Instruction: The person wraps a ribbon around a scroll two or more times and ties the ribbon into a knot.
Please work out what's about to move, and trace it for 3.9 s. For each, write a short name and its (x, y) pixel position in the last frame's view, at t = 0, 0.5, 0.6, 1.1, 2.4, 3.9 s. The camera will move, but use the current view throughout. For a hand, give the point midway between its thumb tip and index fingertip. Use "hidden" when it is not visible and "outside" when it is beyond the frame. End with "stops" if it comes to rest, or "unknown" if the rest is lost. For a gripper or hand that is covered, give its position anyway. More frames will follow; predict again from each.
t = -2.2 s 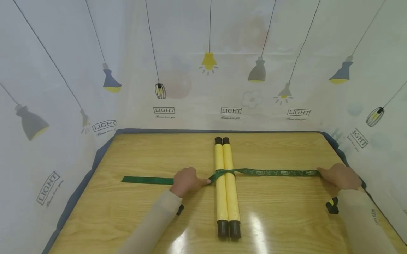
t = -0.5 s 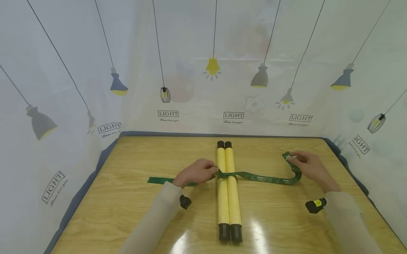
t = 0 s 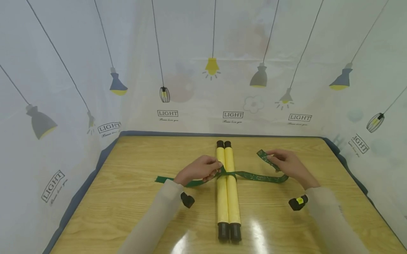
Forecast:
right hand: (264, 154) (248, 154) (245, 154) (229, 153) (222, 165) (224, 166)

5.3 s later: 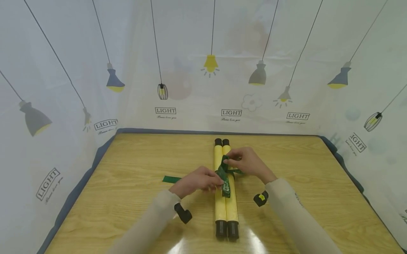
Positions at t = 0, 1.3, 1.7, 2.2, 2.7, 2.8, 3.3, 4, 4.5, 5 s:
left hand: (223, 182) (223, 162) (223, 162) (218, 159) (215, 160) (215, 160) (213, 160) (208, 160) (204, 159) (205, 160)
right hand: (223, 160) (223, 162) (222, 163) (227, 160) (233, 183) (233, 186) (244, 183) (269, 188) (281, 196) (280, 191)

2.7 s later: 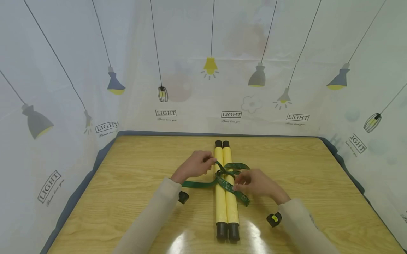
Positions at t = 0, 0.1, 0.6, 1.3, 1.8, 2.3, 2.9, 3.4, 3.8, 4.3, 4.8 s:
left hand: (215, 161) (215, 161) (213, 162) (209, 161) (204, 161) (205, 161) (221, 173) (225, 178) (227, 174) (226, 169) (224, 167)
right hand: (233, 184) (234, 187) (245, 184) (270, 190) (282, 197) (280, 193) (252, 175) (231, 166) stops

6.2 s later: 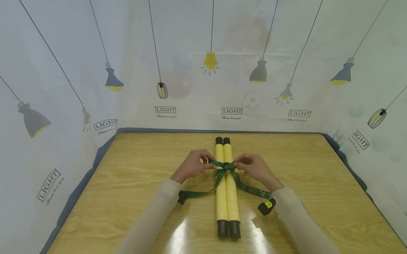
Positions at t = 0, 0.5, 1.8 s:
right hand: (233, 162) (243, 162) unknown

